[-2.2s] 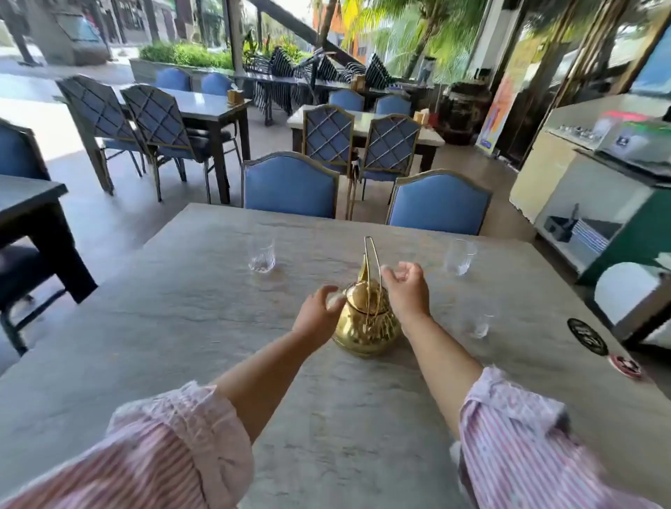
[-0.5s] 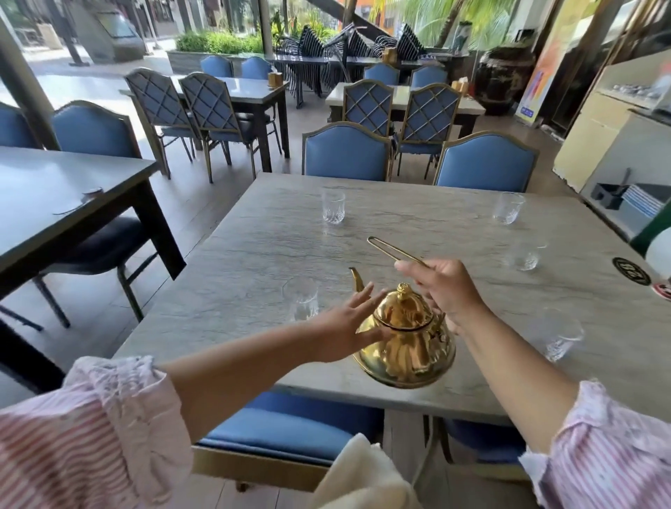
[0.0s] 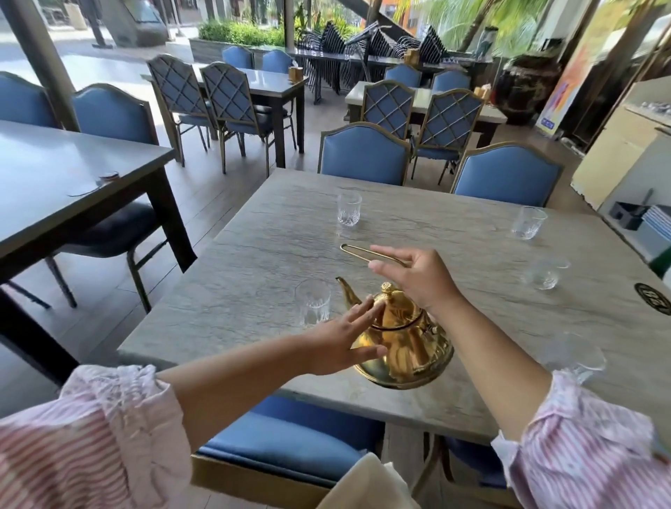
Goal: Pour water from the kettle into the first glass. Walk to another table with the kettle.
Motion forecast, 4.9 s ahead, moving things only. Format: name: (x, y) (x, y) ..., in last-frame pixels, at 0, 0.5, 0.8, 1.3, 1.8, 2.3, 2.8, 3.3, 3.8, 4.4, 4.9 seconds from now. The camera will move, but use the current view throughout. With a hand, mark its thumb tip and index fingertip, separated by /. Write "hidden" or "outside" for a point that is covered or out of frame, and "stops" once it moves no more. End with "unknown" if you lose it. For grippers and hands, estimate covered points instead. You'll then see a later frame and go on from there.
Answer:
golden kettle: (402, 342) (382, 340) (378, 339) (381, 331) (392, 312) (397, 313) (390, 323) (385, 339) (392, 353) (235, 338) (83, 294)
left hand: (387, 351)/(387, 299) (367, 358)/(372, 304) (359, 352)/(370, 303) (359, 342)/(371, 294) (368, 321)/(379, 274) (373, 321)/(385, 276) (365, 332)/(376, 289) (366, 350)/(378, 305) (374, 330)/(388, 305) (240, 308)/(270, 276) (107, 272)/(145, 245)
right hand: (369, 262)/(369, 245) (339, 263)/(341, 250) (333, 262)/(336, 250) (330, 254)/(332, 244) (332, 236)/(333, 226) (333, 239)/(334, 231) (330, 255)/(330, 246) (351, 263)/(351, 253) (376, 254)/(391, 269) (236, 210)/(251, 234) (99, 187)/(106, 207)

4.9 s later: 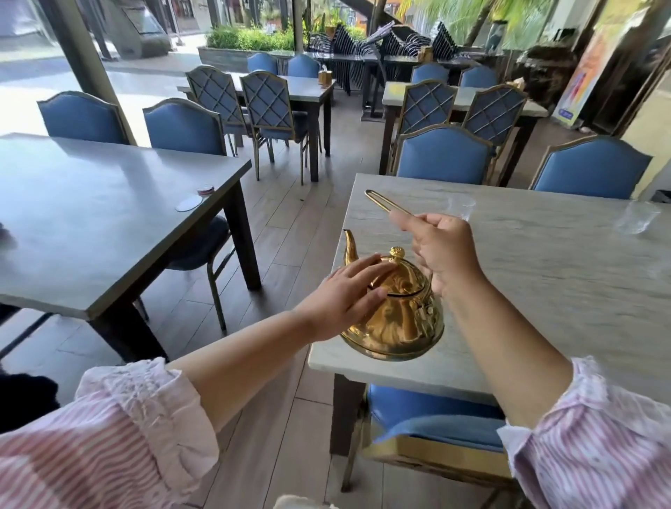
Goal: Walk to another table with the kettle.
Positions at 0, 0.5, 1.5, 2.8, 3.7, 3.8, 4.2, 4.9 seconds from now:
golden kettle: (392, 312) (331, 236) (366, 192) (450, 194) (449, 187) (449, 186) (452, 181) (453, 180)
left hand: (385, 289)/(393, 260) (321, 236)/(335, 210) (360, 192)/(384, 183) (441, 196)/(466, 186) (442, 188)/(466, 178) (442, 187)/(467, 177) (444, 182)/(470, 172) (446, 182)/(471, 173)
right hand: (393, 207)/(398, 226) (331, 167)/(337, 180) (389, 155)/(388, 164) (467, 157)/(478, 162) (465, 149)/(473, 154) (465, 148)/(473, 152) (465, 142)/(477, 146) (467, 144)/(476, 148)

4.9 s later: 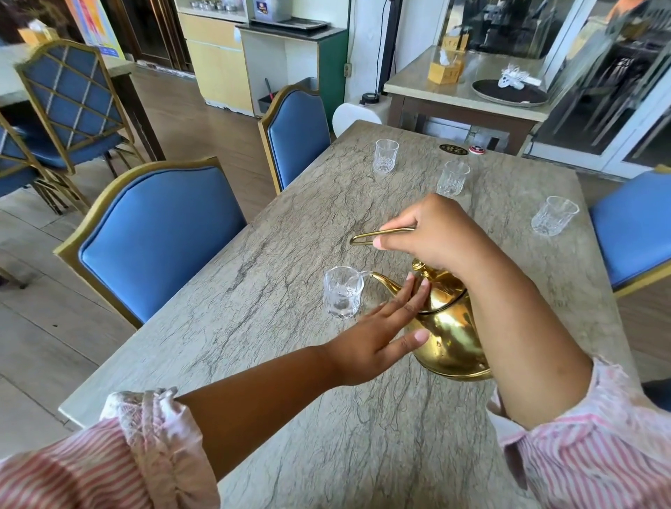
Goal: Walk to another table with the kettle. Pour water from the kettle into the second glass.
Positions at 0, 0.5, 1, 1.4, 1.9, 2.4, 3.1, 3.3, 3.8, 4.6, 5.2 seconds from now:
golden kettle: (451, 326) (434, 328) (423, 344) (376, 393) (110, 447) outside outside outside (73, 131) (165, 113) (219, 102)
left hand: (423, 330)/(425, 279) (410, 332)/(411, 286) (399, 344)/(404, 296) (353, 385)/(353, 327) (93, 433)/(97, 380) outside outside outside (78, 136)/(98, 122) (176, 110)/(199, 109) (226, 93)/(252, 91)
right hand: (370, 240)/(374, 230) (362, 248)/(368, 237) (386, 250)/(396, 246) (350, 281)/(363, 301) (35, 344)/(59, 368) outside outside outside (84, 92)/(82, 102) (186, 74)/(173, 80) (242, 46)/(233, 58)

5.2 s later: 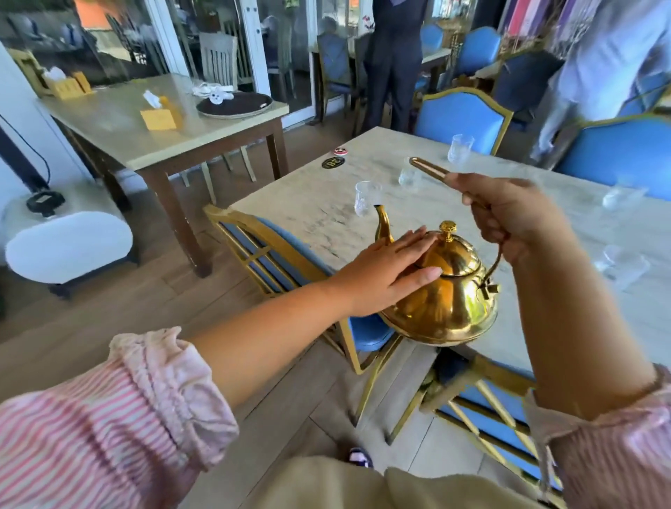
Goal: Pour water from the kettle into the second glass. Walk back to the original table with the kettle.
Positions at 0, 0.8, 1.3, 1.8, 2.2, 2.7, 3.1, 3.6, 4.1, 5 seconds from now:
golden kettle: (440, 291) (416, 207) (409, 187) (411, 185) (412, 186) (415, 180) (420, 172) (421, 171) (414, 183) (407, 191)
left hand: (434, 268)/(436, 230) (407, 210)/(410, 185) (398, 178)/(401, 170) (397, 173)/(400, 169) (398, 171)/(402, 169) (400, 164)/(404, 162) (404, 155)/(408, 153) (406, 154)/(410, 154) (399, 162)/(403, 166) (401, 181)/(402, 172)
right hand: (446, 173)/(469, 198) (396, 146)/(400, 146) (376, 141)/(381, 142) (374, 144)/(380, 146) (375, 144)/(380, 146) (377, 137)/(382, 140) (380, 128)/(385, 131) (379, 129)/(385, 132) (374, 143)/(380, 146) (394, 133)/(399, 135)

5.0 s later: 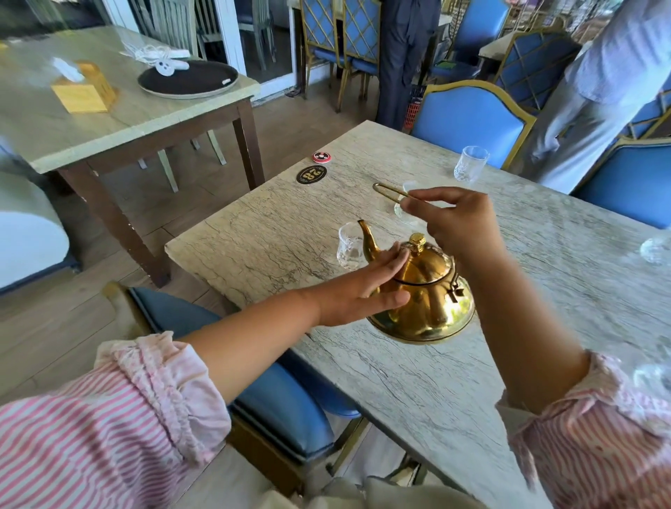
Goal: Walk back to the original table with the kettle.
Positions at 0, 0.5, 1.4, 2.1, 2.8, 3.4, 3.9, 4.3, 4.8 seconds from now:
golden kettle: (419, 293) (324, 293) (168, 194) (187, 126) (284, 104) (353, 100) (374, 92) (391, 85) (409, 82)
left hand: (413, 294)/(410, 249) (311, 302)/(321, 240) (136, 185)/(197, 167) (173, 123)/(218, 116) (280, 106)/(316, 101) (352, 98)/(385, 113) (374, 90)/(392, 102) (393, 75)/(401, 97) (416, 72)/(412, 93)
right hand: (403, 197)/(410, 193) (299, 180)/(310, 176) (166, 116)/(181, 121) (207, 70)/(218, 76) (310, 62)/(315, 64) (384, 72)/(388, 75) (398, 71)/(402, 78) (412, 66)/(412, 73) (423, 65)/(420, 70)

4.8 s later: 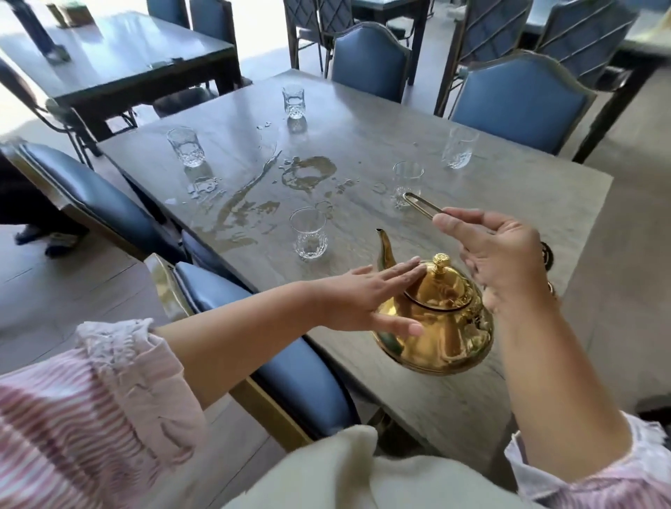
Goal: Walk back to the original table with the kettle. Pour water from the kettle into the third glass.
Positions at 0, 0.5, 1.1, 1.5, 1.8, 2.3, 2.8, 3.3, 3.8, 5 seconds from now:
golden kettle: (434, 318) (362, 285) (382, 249) (413, 195) (423, 186) (428, 182) (438, 168) (444, 160) (444, 159) (403, 180)
left hand: (422, 330)/(429, 262) (341, 291)/(380, 243) (365, 254)/(402, 215) (394, 194)/(427, 168) (409, 185)/(427, 160) (410, 171)/(427, 158) (415, 152)/(435, 145) (419, 142)/(441, 135) (419, 140)/(441, 135) (385, 175)/(427, 153)
right hand: (436, 216)/(441, 212) (384, 187)/(403, 189) (395, 162)/(413, 165) (419, 116)/(433, 118) (410, 117)/(421, 118) (405, 121)/(416, 122) (409, 105)/(419, 105) (411, 95)/(423, 95) (411, 93)/(424, 95) (427, 104)/(439, 103)

